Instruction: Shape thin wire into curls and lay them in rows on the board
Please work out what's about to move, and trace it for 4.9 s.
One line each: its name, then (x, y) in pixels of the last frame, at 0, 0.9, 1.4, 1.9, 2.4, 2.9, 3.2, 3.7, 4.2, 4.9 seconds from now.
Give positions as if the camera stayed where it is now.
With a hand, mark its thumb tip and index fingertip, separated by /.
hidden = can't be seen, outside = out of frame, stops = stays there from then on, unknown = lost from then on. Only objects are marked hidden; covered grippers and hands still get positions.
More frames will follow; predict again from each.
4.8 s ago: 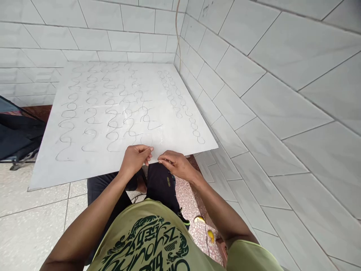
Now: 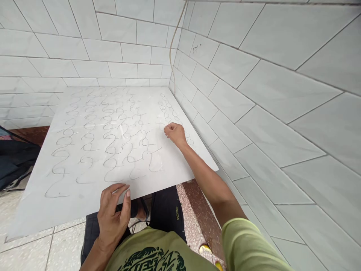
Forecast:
thin wire curl: (164, 133) (141, 185) (141, 184) (138, 178) (142, 181) (144, 183) (142, 180) (139, 181) (140, 201) (140, 199)
left hand: (129, 195)/(129, 186) (138, 179)/(140, 175) (139, 186)/(141, 179) (138, 189)/(140, 185) (138, 190)/(139, 181) (144, 190)/(143, 186) (145, 190)/(145, 189) (142, 193)/(142, 190) (135, 202)/(136, 197) (137, 197)/(135, 193)
right hand: (167, 130)/(165, 132) (145, 183)/(146, 187) (146, 187)/(145, 192) (150, 186)/(146, 173) (148, 188)/(142, 191) (147, 189)/(147, 197) (148, 184)/(150, 193) (149, 177)/(147, 187) (149, 194)/(146, 199) (148, 194)/(147, 196)

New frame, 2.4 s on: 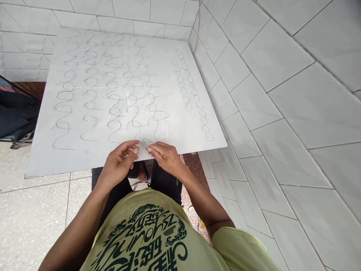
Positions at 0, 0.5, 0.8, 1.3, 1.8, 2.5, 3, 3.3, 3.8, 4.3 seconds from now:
thin wire curl: (144, 144) (146, 145) (144, 143) (141, 143) (141, 160) (142, 159) (144, 158) stops
left hand: (140, 150)/(141, 143) (146, 152)/(145, 148) (147, 152)/(147, 152) (144, 154)/(145, 152) (136, 161)/(138, 157) (139, 157)/(136, 153) (142, 156)/(141, 153) (144, 156)/(143, 155) (144, 151)/(143, 152) (135, 146)/(139, 141)
right hand: (150, 151)/(144, 154) (150, 151)/(149, 159) (151, 148)/(152, 157) (152, 141)/(149, 151) (152, 155)/(147, 160) (150, 155)/(149, 157) (154, 158)/(148, 155) (163, 150)/(152, 155) (154, 162)/(148, 156) (160, 154)/(153, 160)

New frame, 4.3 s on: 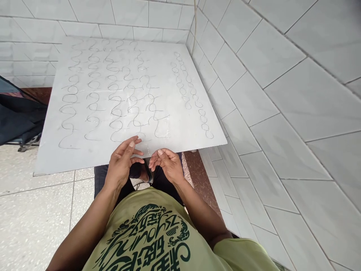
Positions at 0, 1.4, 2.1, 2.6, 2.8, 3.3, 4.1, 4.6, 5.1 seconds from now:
thin wire curl: (147, 157) (148, 151) (148, 150) (152, 151) (152, 152) (155, 150) (152, 149) stops
left hand: (136, 143)/(140, 139) (135, 131)/(137, 129) (131, 122)/(136, 125) (142, 138)/(141, 131) (141, 139)/(143, 131) (138, 133)/(138, 129) (141, 131)/(150, 137) (149, 147)/(151, 144) (149, 148)/(151, 145)
right hand: (160, 151)/(153, 157) (160, 150)/(154, 157) (160, 149)/(153, 156) (165, 149)/(158, 156) (165, 150)/(157, 157) (168, 147)/(160, 153) (158, 147)/(152, 156) (160, 148)/(152, 155) (159, 150)/(153, 155)

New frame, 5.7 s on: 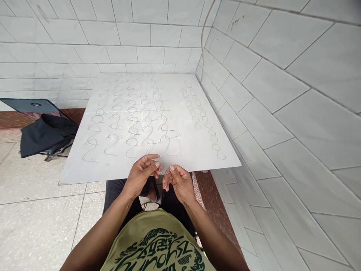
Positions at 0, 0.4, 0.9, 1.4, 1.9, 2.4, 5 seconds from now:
thin wire curl: (163, 166) (159, 168) (164, 164) (175, 147) (177, 102) (169, 92) hidden
left hand: (160, 163)/(160, 158) (149, 155)/(154, 152) (149, 151)/(153, 147) (146, 154)/(149, 150) (151, 176)/(158, 168) (150, 177)/(158, 168) (155, 171)/(159, 166)
right hand: (172, 167)/(166, 174) (171, 169)/(166, 177) (173, 166)/(167, 172) (186, 147)/(178, 152) (186, 96)/(183, 102) (177, 92)/(175, 95) (183, 97)/(182, 96)

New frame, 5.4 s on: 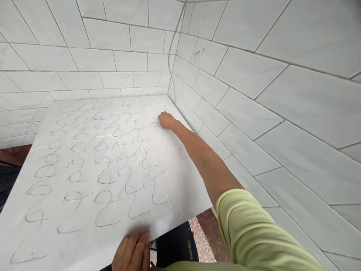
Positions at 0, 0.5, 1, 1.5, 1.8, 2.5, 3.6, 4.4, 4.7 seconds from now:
thin wire curl: (156, 123) (153, 121) (155, 118) (158, 179) (156, 201) (158, 241) (154, 243) (147, 235) (151, 249)
left hand: (144, 241)/(148, 231) (144, 241)/(149, 230) (144, 242)/(150, 233) (140, 209)/(135, 188) (147, 218)/(150, 212) (161, 249)/(163, 244) (150, 252)/(148, 243) (153, 253)/(150, 246) (151, 257)/(149, 248)
right hand: (163, 123)/(161, 121) (159, 123)/(157, 123) (162, 120)/(161, 121) (169, 173)/(168, 178) (167, 203)/(166, 202) (160, 240)/(159, 242) (161, 250)/(156, 236) (156, 226)/(156, 236) (161, 222)/(156, 234)

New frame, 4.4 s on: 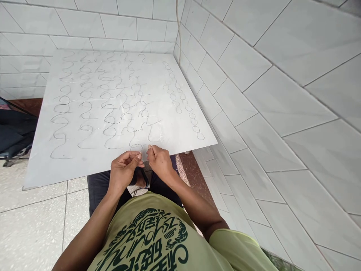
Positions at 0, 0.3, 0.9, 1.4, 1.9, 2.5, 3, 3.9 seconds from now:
thin wire curl: (141, 151) (143, 158) (142, 160) (141, 159) (141, 161) (139, 158) (141, 153) (143, 157)
left hand: (144, 155)/(142, 155) (142, 158)/(142, 157) (138, 156)/(137, 156) (140, 157)/(138, 157) (141, 157)/(141, 155) (133, 152)/(133, 144) (127, 151)/(132, 137) (143, 152)/(143, 149)
right hand: (148, 147)/(147, 156) (152, 144)/(148, 154) (151, 154)/(148, 155) (147, 161)/(144, 158) (145, 164)/(145, 163) (146, 160)/(145, 162) (147, 159)/(147, 163) (146, 156)/(147, 160)

